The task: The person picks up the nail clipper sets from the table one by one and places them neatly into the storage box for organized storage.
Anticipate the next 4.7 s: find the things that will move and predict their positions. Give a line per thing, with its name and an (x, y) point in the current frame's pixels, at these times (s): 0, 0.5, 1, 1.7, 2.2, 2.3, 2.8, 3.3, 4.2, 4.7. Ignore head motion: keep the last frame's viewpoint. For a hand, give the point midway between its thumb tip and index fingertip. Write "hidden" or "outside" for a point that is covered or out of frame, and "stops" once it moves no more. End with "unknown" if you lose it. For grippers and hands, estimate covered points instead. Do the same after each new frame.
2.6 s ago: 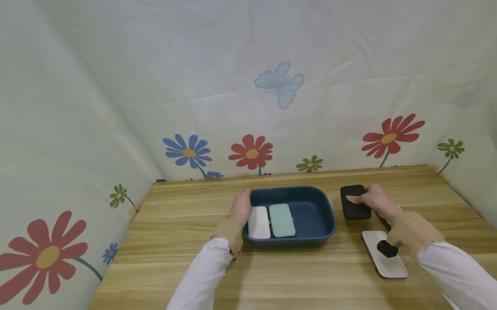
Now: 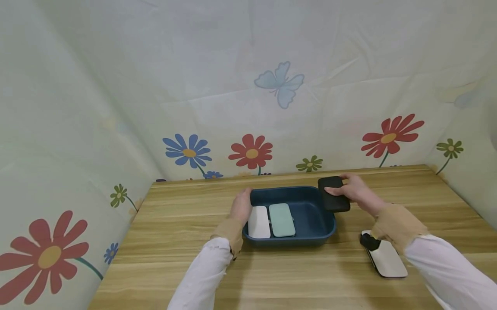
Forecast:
black nail clipper case: (334, 195) (328, 198) (323, 202) (318, 205) (316, 208) (315, 208) (312, 211) (310, 215) (307, 216) (306, 217)
right hand: (333, 182) (326, 186) (323, 191) (318, 196) (316, 199) (315, 200) (313, 201) (310, 205) stops

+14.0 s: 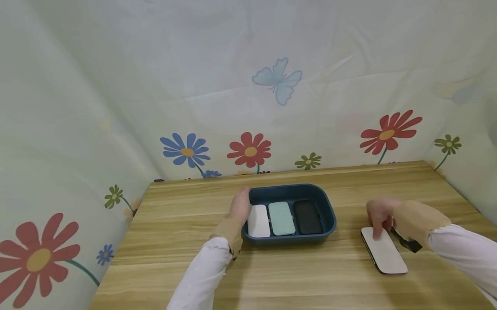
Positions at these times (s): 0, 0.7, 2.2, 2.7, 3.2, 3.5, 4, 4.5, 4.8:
white nail clipper case with dark rim: (384, 251) (384, 251) (379, 249) (379, 244) (379, 236) (375, 231) (368, 225) (365, 221) (361, 218)
right hand: (376, 231) (375, 232) (368, 234) (369, 232) (367, 223) (365, 219) (359, 213) (356, 209) (354, 207)

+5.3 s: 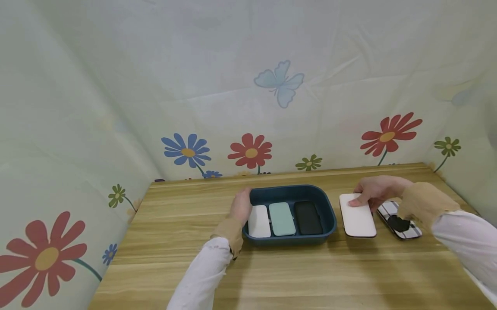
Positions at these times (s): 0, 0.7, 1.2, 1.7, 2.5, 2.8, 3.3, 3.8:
white nail clipper case with dark rim: (357, 215) (347, 211) (341, 208) (334, 206) (323, 206) (319, 206) (315, 206) (309, 207)
right hand: (351, 204) (342, 202) (337, 198) (331, 195) (321, 194) (318, 194) (314, 193) (309, 194)

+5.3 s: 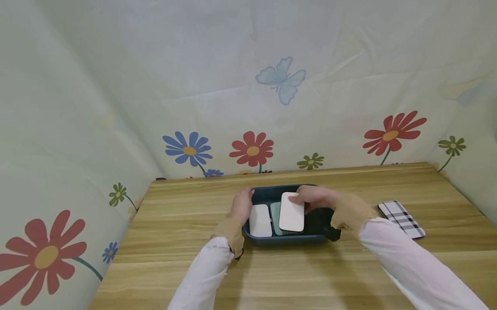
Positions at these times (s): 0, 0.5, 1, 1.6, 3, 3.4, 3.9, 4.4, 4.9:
white nail clipper case with dark rim: (291, 212) (287, 212) (282, 211) (275, 212) (264, 216) (263, 217) stops
right hand: (293, 199) (288, 199) (284, 197) (276, 201) (266, 202) (265, 203) (263, 205) stops

